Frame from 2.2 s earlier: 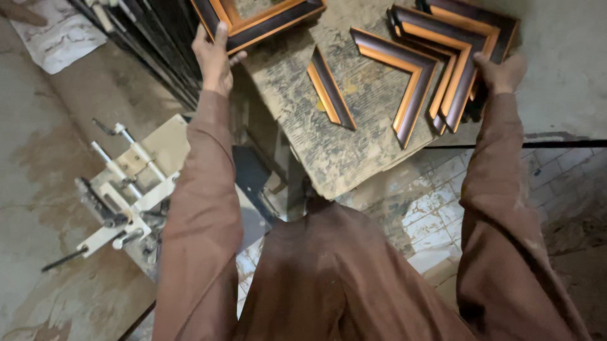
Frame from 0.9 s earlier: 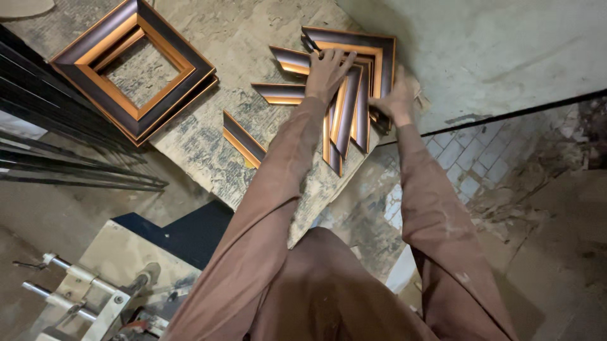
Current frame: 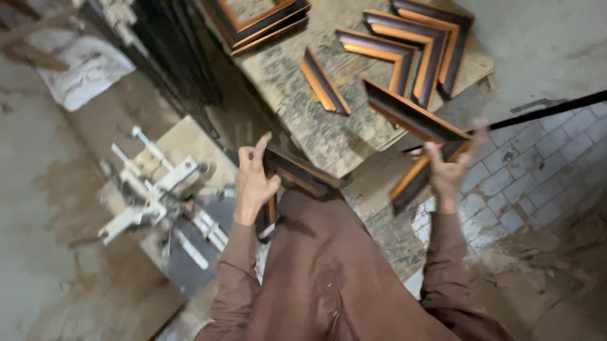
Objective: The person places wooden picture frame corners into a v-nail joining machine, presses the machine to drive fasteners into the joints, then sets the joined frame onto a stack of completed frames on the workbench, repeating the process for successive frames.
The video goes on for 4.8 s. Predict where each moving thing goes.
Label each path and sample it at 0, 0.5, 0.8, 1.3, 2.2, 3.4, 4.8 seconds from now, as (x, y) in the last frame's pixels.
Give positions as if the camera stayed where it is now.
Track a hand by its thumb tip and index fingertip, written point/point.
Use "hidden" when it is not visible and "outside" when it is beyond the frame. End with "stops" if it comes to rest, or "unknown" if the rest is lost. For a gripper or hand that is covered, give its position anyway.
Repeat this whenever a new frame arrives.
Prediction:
L-shaped wooden frame half: (285, 172) (213, 255) (198, 255) (199, 250) (197, 242) (214, 243) (215, 254)
L-shaped wooden frame half: (438, 140) (297, 209) (270, 208) (251, 200) (247, 198) (238, 208) (257, 216)
left hand: (274, 175)/(263, 135) (211, 269)/(189, 263) (198, 261)/(171, 267) (198, 255)/(176, 261) (195, 241)/(176, 250) (197, 231)/(177, 222) (215, 235)/(191, 230)
right hand: (430, 146)/(474, 129) (294, 214)/(306, 194) (270, 213)/(278, 192) (249, 201)/(252, 181) (242, 200)/(247, 181) (220, 211)/(217, 192) (232, 213)/(226, 195)

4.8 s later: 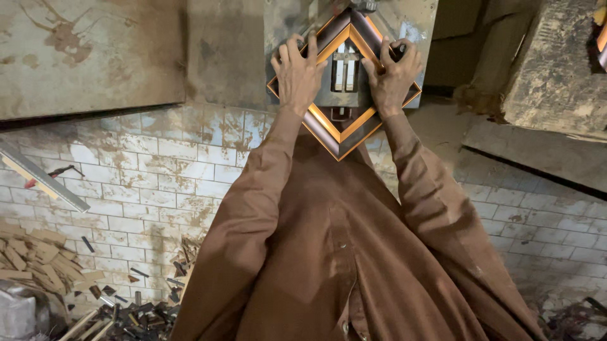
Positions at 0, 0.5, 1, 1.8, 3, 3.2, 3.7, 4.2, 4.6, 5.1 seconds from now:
L-shaped wooden frame half: (302, 83) (301, 83) (305, 80) (300, 61) (302, 61) (300, 61) (291, 60) (303, 123) (390, 95) (392, 64)
L-shaped wooden frame half: (384, 85) (384, 85) (386, 84) (389, 67) (387, 69) (388, 69) (387, 71) (361, 150) (309, 97) (307, 62)
left hand: (324, 64)/(312, 34) (325, 60)/(312, 31) (326, 58)/(312, 27) (313, 47)/(280, 31) (314, 53)/(282, 51) (314, 52)/(283, 50) (314, 119)/(286, 104) (283, 139)/(276, 130) (311, 100)/(305, 76) (327, 37)/(327, 4)
right hand: (362, 58)/(382, 33) (359, 54)/(384, 30) (361, 57)/(385, 31) (360, 29)/(387, 3) (361, 36)/(386, 11) (358, 33)/(386, 10) (358, 34)/(391, 5) (340, 100)/(365, 53) (377, 102)/(424, 85) (381, 54)/(420, 14)

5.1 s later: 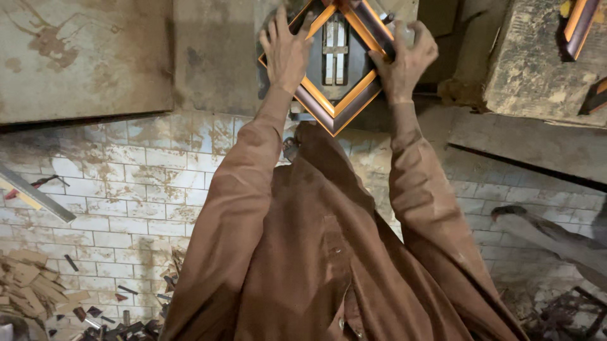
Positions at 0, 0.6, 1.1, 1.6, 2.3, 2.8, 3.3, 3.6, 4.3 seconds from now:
L-shaped wooden frame half: (377, 59) (371, 78) (370, 82) (368, 82) (370, 81) (370, 80) (373, 58) (372, 59) (372, 63)
L-shaped wooden frame half: (296, 59) (294, 75) (295, 82) (294, 82) (294, 80) (296, 77) (296, 58) (292, 55) (290, 56)
left hand: (315, 34)/(313, 2) (317, 42)/(302, 14) (316, 51)/(301, 20) (315, 56)/(300, 26) (315, 58)/(299, 32) (314, 59)/(299, 32) (318, 29)/outside (302, 41)/(276, 26) (304, 47)/(276, 47)
right hand: (366, 50)/(402, 10) (349, 41)/(370, 9) (350, 53)/(369, 26) (351, 56)/(370, 31) (349, 57)/(368, 34) (349, 56)/(367, 32) (346, 26)/outside (347, 29)/(370, 2) (344, 32)/(369, 8)

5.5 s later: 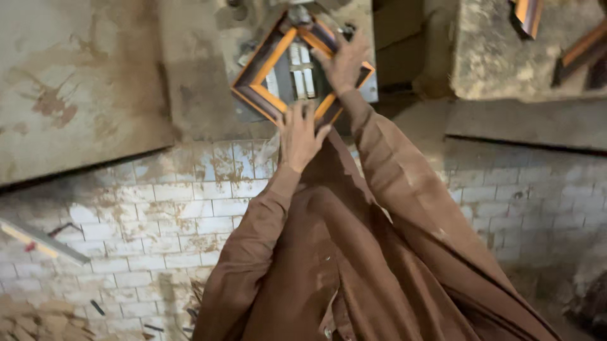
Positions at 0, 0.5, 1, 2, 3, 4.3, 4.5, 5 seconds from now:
L-shaped wooden frame half: (341, 68) (314, 101) outside hidden outside hidden hidden hidden
L-shaped wooden frame half: (258, 83) (347, 161) outside hidden outside hidden hidden hidden
L-shaped wooden frame half: (582, 51) (582, 51) (582, 51) (582, 51) outside (323, 63) (257, 96) (256, 89)
L-shaped wooden frame half: hidden outside outside outside outside (492, 100) (394, 101) (354, 87)
left hand: (327, 129)/(310, 104) (327, 178)/(342, 155) outside unknown
right hand: (308, 44)/(332, 15) (472, 84)/(504, 81) (605, 23)/outside (595, 36)/outside outside (453, 106)/(496, 100) (375, 101)/(400, 87) (349, 83)/(373, 64)

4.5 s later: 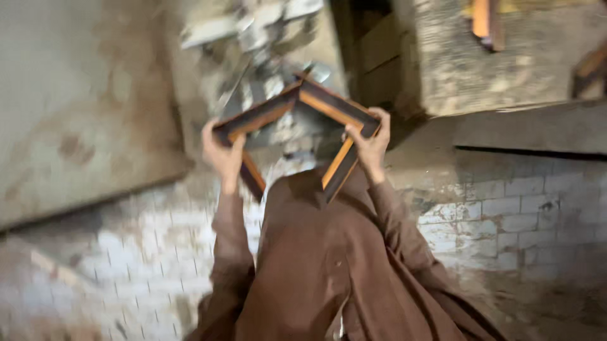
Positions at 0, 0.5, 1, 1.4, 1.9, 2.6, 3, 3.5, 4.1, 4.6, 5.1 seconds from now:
L-shaped wooden frame half: (239, 131) (240, 124) (235, 124) (240, 119) (243, 115) (249, 122) (253, 132) stops
L-shaped wooden frame half: (358, 125) (332, 111) (322, 98) (324, 99) (324, 96) (314, 105) (316, 116) stops
left hand: (246, 133)/(219, 117) (242, 120)/(219, 116) (240, 122)/(219, 120) (245, 117)/(222, 115) (250, 110)/(229, 105) (261, 98)/(239, 75) (265, 110)/(244, 89) (266, 109)/(247, 92) stops
right hand: (349, 125)/(372, 109) (326, 110)/(345, 91) (315, 93)/(332, 74) (318, 94)/(333, 75) (315, 93)/(330, 75) (287, 86)/(293, 59) (293, 97)/(299, 74) (298, 99)/(304, 76) (299, 103)/(306, 80) (298, 102)/(305, 79) (295, 100)/(302, 76)

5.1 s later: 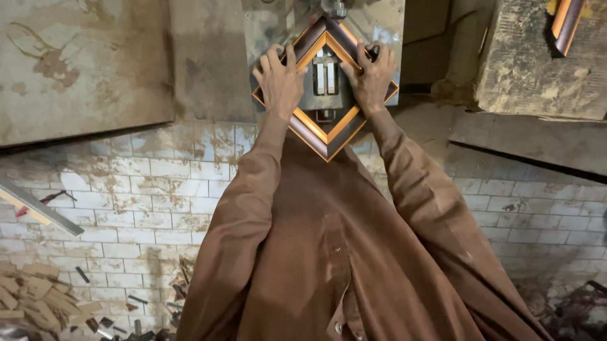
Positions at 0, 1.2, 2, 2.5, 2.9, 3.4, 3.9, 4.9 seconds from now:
L-shaped wooden frame half: (288, 91) (284, 70) (284, 69) (283, 72) (275, 73) (291, 123) (366, 86) (364, 85)
L-shaped wooden frame half: (363, 87) (366, 69) (366, 70) (366, 72) (365, 77) (349, 151) (290, 88) (289, 86)
left hand: (305, 71)/(290, 45) (299, 52)/(266, 50) (298, 60)/(267, 60) (297, 62)/(267, 61) (300, 120)/(267, 105) (275, 145)/(266, 118) (295, 80)/(292, 57) (310, 53)/(294, 27)
right hand: (340, 62)/(358, 37) (340, 35)/(362, 14) (340, 46)/(360, 20) (338, 45)/(360, 19) (340, 46)/(364, 20) (321, 99)/(335, 55) (365, 86)/(393, 70) (338, 56)/(357, 34)

